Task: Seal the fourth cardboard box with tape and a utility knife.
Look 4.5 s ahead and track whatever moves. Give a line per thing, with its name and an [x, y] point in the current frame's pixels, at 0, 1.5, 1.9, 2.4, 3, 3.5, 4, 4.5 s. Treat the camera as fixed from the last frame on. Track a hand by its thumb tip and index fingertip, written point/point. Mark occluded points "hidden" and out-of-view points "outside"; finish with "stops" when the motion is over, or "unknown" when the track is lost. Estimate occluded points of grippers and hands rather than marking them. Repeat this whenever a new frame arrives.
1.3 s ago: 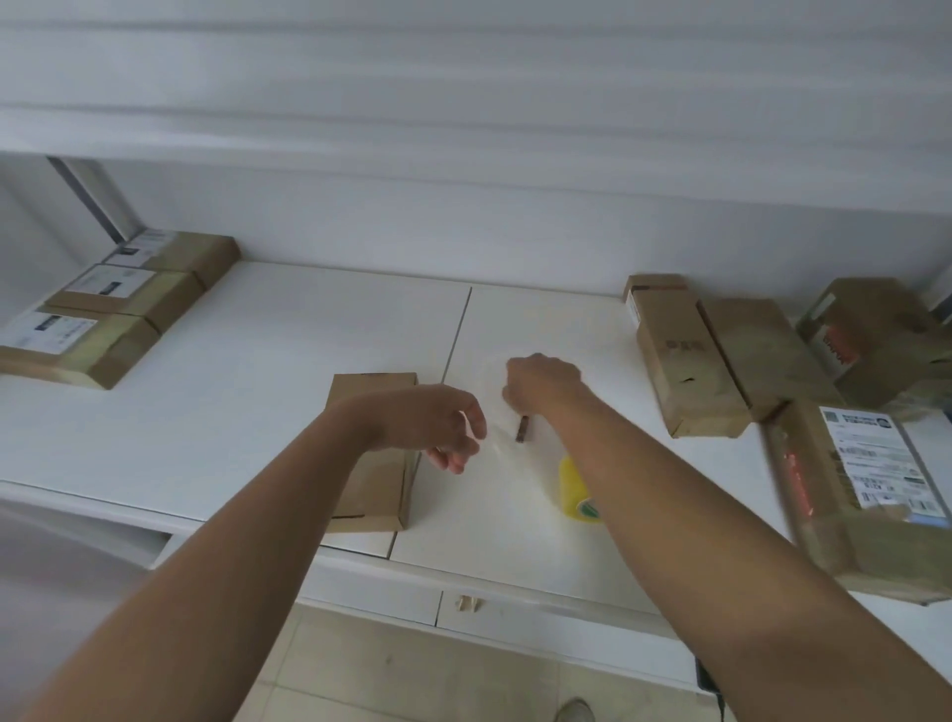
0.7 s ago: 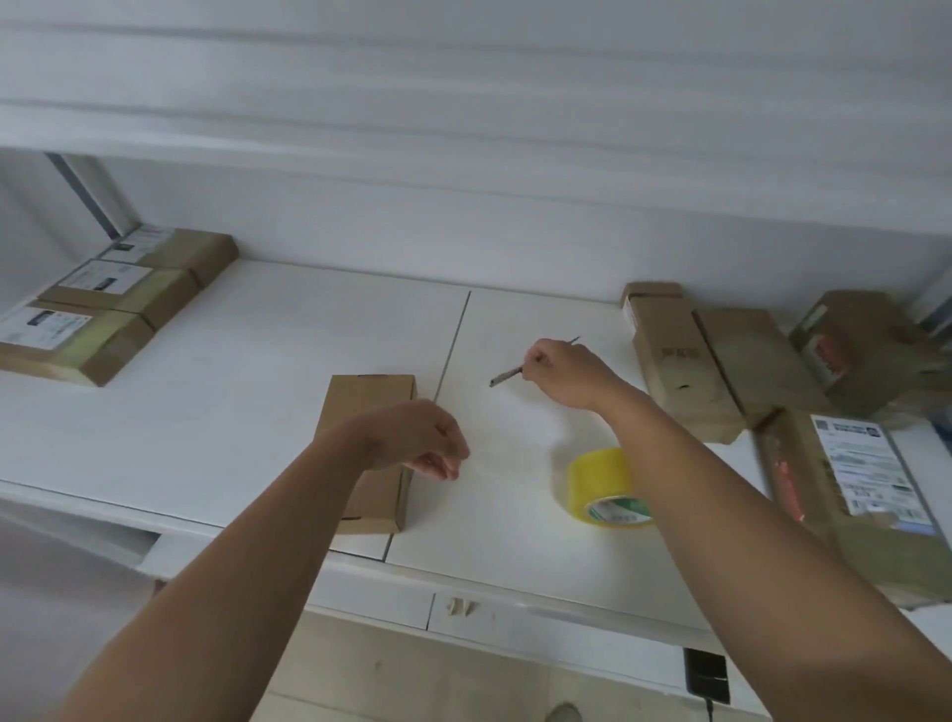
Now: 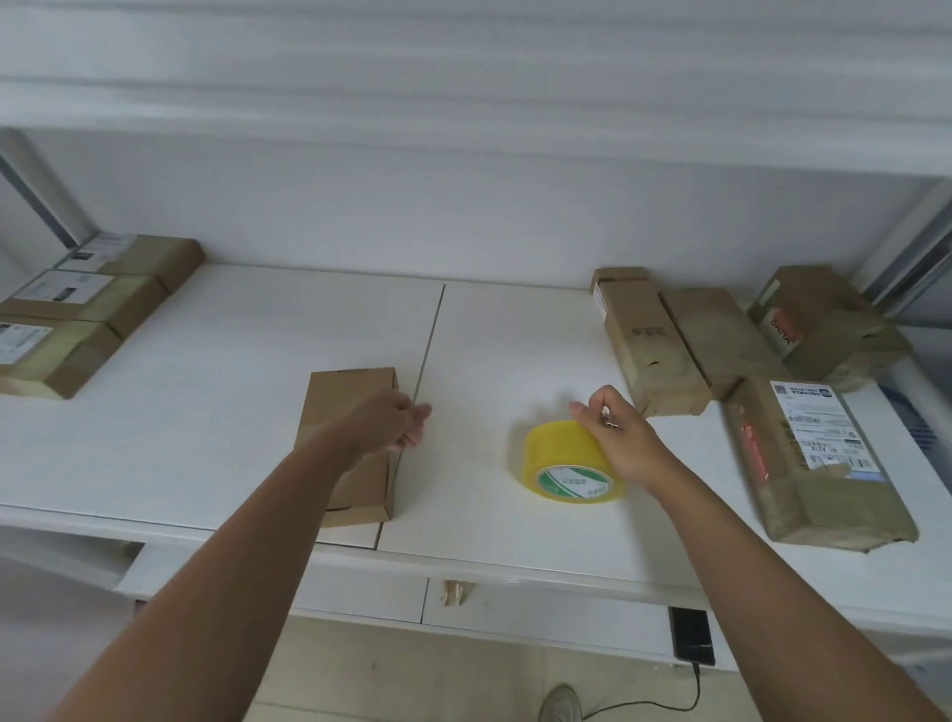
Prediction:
yellow tape roll: [573, 462] [614, 470] stops
slim metal utility knife: [608, 417] [538, 324] [540, 342] [562, 372] [559, 376] [549, 374] [534, 383] [502, 418]
left hand: [427, 407]/[419, 435] [461, 402]/[458, 425] [445, 405]/[447, 431] [461, 408]/[466, 432] [459, 409]/[463, 431] [455, 409]/[460, 431] [445, 408]/[451, 428] [446, 413]/[452, 433]
right hand: [570, 403]/[598, 424] [521, 330]/[513, 332] [519, 344]/[520, 352] [541, 377]/[531, 393] [535, 383]/[527, 399] [523, 387]/[514, 395] [534, 398]/[535, 402] [503, 437]/[512, 443]

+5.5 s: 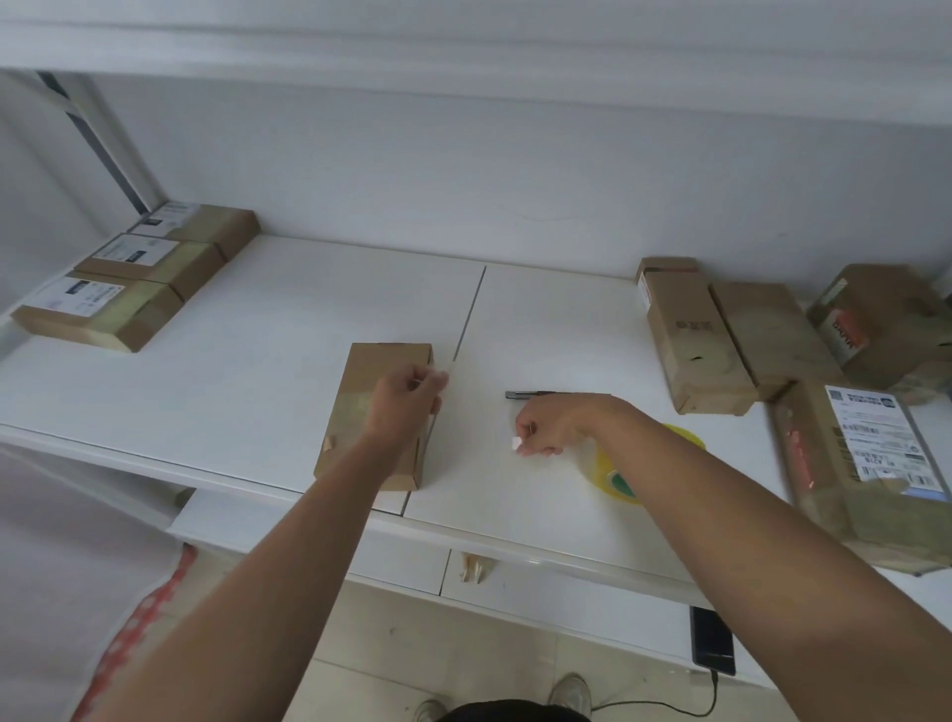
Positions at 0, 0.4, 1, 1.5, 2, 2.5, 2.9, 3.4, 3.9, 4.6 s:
strip of clear tape: [479, 408] [442, 390] [437, 386] [397, 379] [347, 349] [369, 388] [371, 402] [369, 408] [372, 410] hidden
left hand: [441, 373]/[442, 387] [430, 386]/[428, 398] [436, 396]/[416, 396] [385, 382]/[373, 363] [327, 347]/[322, 357] [351, 379]/[341, 379] [347, 396]/[329, 393] [346, 408]/[336, 404] [344, 408]/[344, 398] [374, 447]/[374, 403]
right hand: [519, 451]/[533, 448] [512, 456]/[543, 447] [440, 392]/[454, 384] [415, 379]/[415, 386] [372, 342]/[366, 347] [391, 381]/[384, 378] [393, 392]/[398, 382] [390, 398]/[386, 402] [391, 397]/[399, 403] [384, 437]/[388, 400]

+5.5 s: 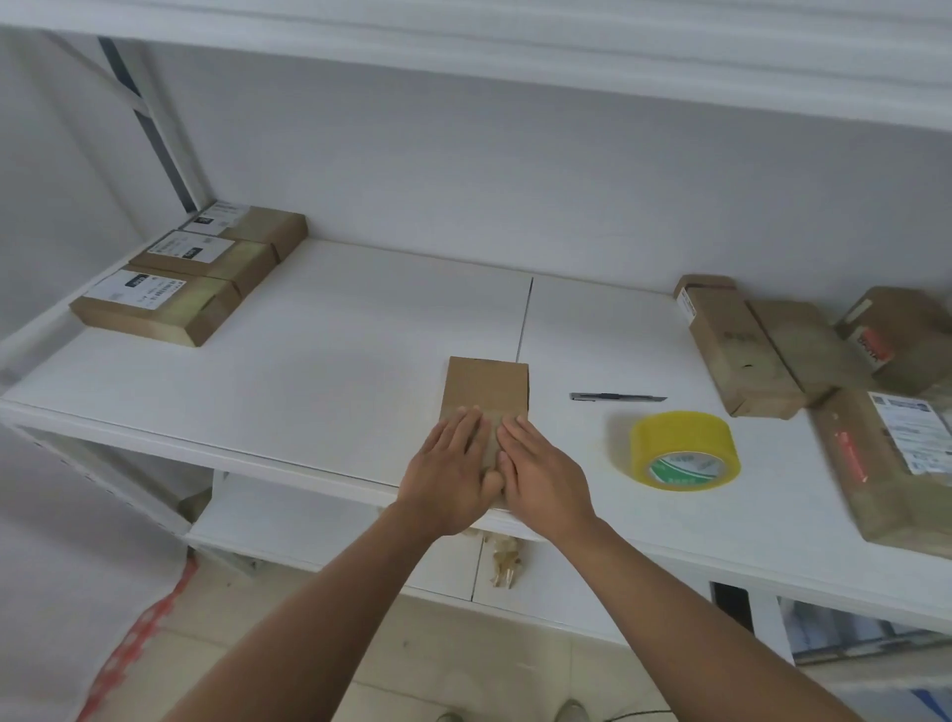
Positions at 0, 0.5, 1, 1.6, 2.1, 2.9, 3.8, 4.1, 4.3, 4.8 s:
yellow tape roll: [684, 451] [684, 451] [692, 455] [706, 458] [706, 459] [701, 461] [580, 393] [589, 397] [598, 403] [591, 416]
left hand: [492, 463]/[482, 412] [499, 465]/[477, 409] [512, 449]/[470, 405] [590, 448]/[592, 431] [586, 451]/[591, 442] [582, 448]/[599, 453] [453, 385]/[447, 374] [458, 395]/[446, 393] [466, 403]/[481, 398] [466, 420]/[474, 407]
right hand: [504, 454]/[499, 446] [580, 396]/[592, 410] [684, 410]/[718, 438] [707, 414]/[756, 440] [711, 413]/[760, 441] [720, 421]/[745, 449] [578, 346]/[618, 382] [579, 350]/[621, 381] [582, 353]/[617, 385] [568, 372]/[613, 398]

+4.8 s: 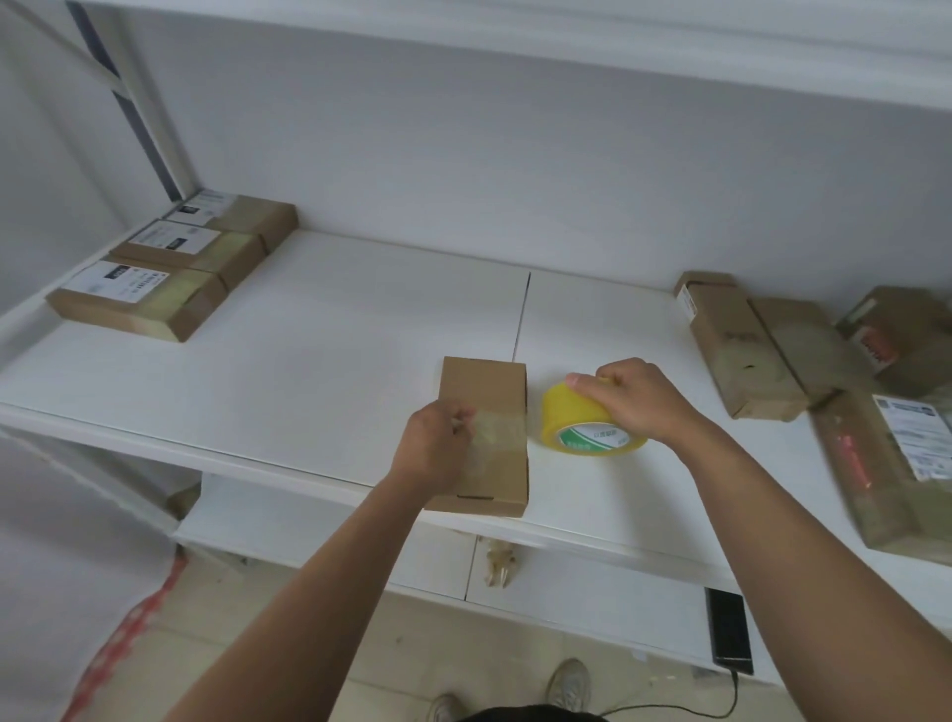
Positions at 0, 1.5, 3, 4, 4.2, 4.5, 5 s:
small brown cardboard box: [480, 435] [479, 433] [460, 396] [427, 409] [434, 400] stops
yellow tape roll: [591, 418] [581, 433] [534, 366] [470, 341] [491, 351] [493, 354] [492, 362]
left hand: [461, 422]/[469, 408] [515, 463]/[479, 413] [485, 441]/[472, 372] [437, 401]/[419, 353] [444, 402]/[425, 349] [443, 395]/[436, 336] [437, 391]/[443, 338]
right hand: [567, 373]/[614, 402] [559, 387]/[602, 418] [541, 347]/[548, 306] [477, 380]/[501, 327] [498, 390]/[520, 333] [499, 392]/[523, 336] [490, 406]/[521, 356]

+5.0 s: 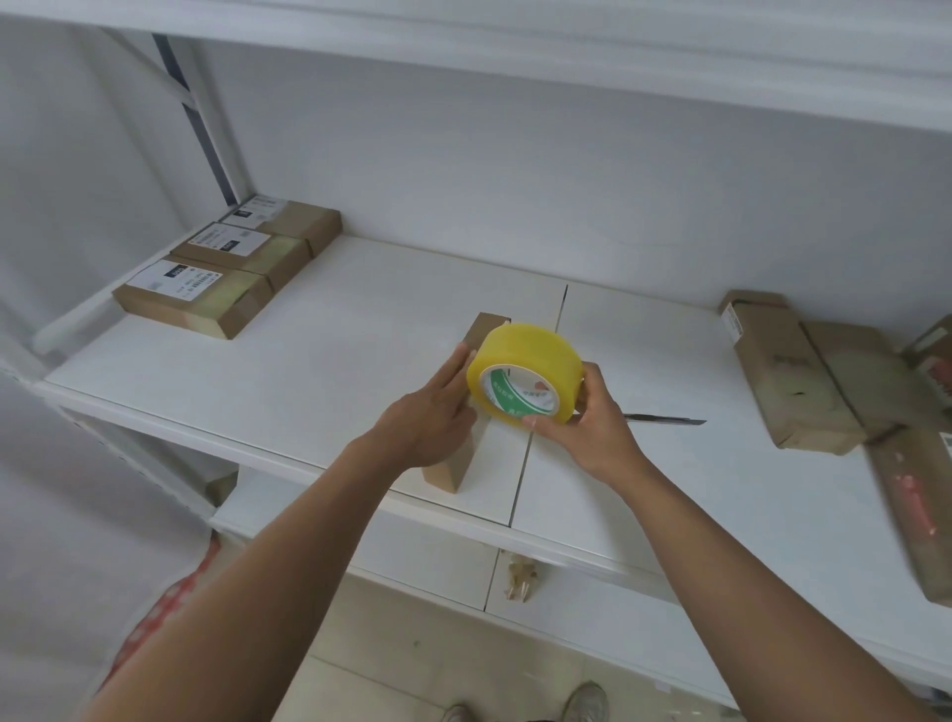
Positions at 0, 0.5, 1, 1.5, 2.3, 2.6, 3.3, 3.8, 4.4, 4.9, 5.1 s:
small brown cardboard box: [467, 405] [423, 418] [421, 415] [421, 418] [421, 413] [428, 412] [424, 402] [423, 401] [429, 395] stops
yellow tape roll: [525, 377] [440, 354] [406, 357] [431, 365] [454, 374] [457, 373] [478, 385] [477, 384] [522, 415] [516, 385] [523, 399]
left hand: [469, 402]/[477, 349] [400, 379]/[415, 368] [450, 437]/[360, 361] [454, 435]/[370, 372] [458, 434]/[394, 372] [465, 438]/[411, 349] [458, 427]/[420, 353] [459, 429]/[426, 353] [458, 419]/[423, 356] stops
right hand: [521, 421]/[555, 372] [442, 395]/[471, 353] [409, 391]/[436, 349] [442, 397]/[457, 356] [454, 413]/[474, 366] [454, 410]/[478, 363] [483, 423]/[504, 386] [474, 423]/[495, 381] [527, 451]/[546, 411] [528, 418]/[547, 389] [533, 430]/[552, 403]

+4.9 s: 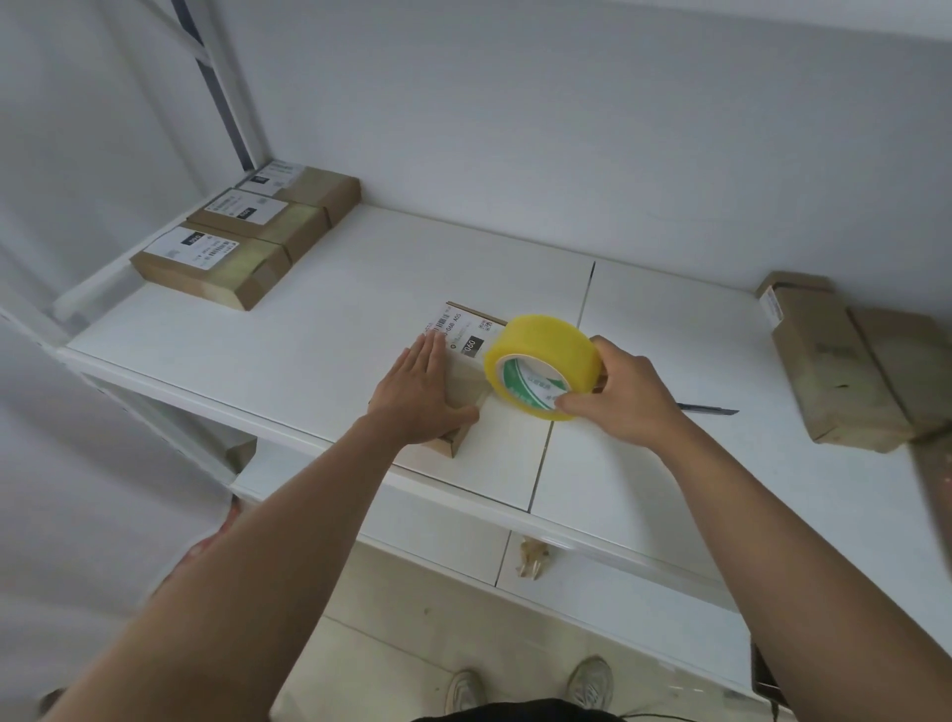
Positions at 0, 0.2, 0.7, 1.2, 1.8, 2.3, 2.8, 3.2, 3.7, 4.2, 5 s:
small brown cardboard box: [451, 375] [450, 374] [447, 375] [447, 374] [451, 373] [472, 364] [441, 369] [448, 373] [457, 358] [445, 379] [446, 383]
yellow tape roll: [543, 368] [549, 383] [550, 387] [552, 392] [553, 401] [533, 317] [489, 302] [485, 301] [518, 335] [461, 312] [460, 329]
left hand: [477, 404]/[436, 330] [476, 401]/[441, 333] [477, 396]/[459, 344] [475, 403]/[484, 359] [471, 425]/[494, 366] [474, 361]/[487, 317] [469, 367]/[458, 305] [446, 356]/[458, 304] [456, 361]/[460, 311] [416, 346]/[433, 328] [477, 406]/[416, 346]
right hand: [554, 403]/[576, 373] [559, 416]/[579, 388] [560, 418]/[580, 391] [562, 422]/[582, 397] [562, 432]/[583, 407] [542, 339]/[565, 314] [494, 327]/[514, 290] [485, 349]/[499, 310] [516, 379]/[532, 340] [461, 350]/[486, 310] [461, 366]/[487, 321]

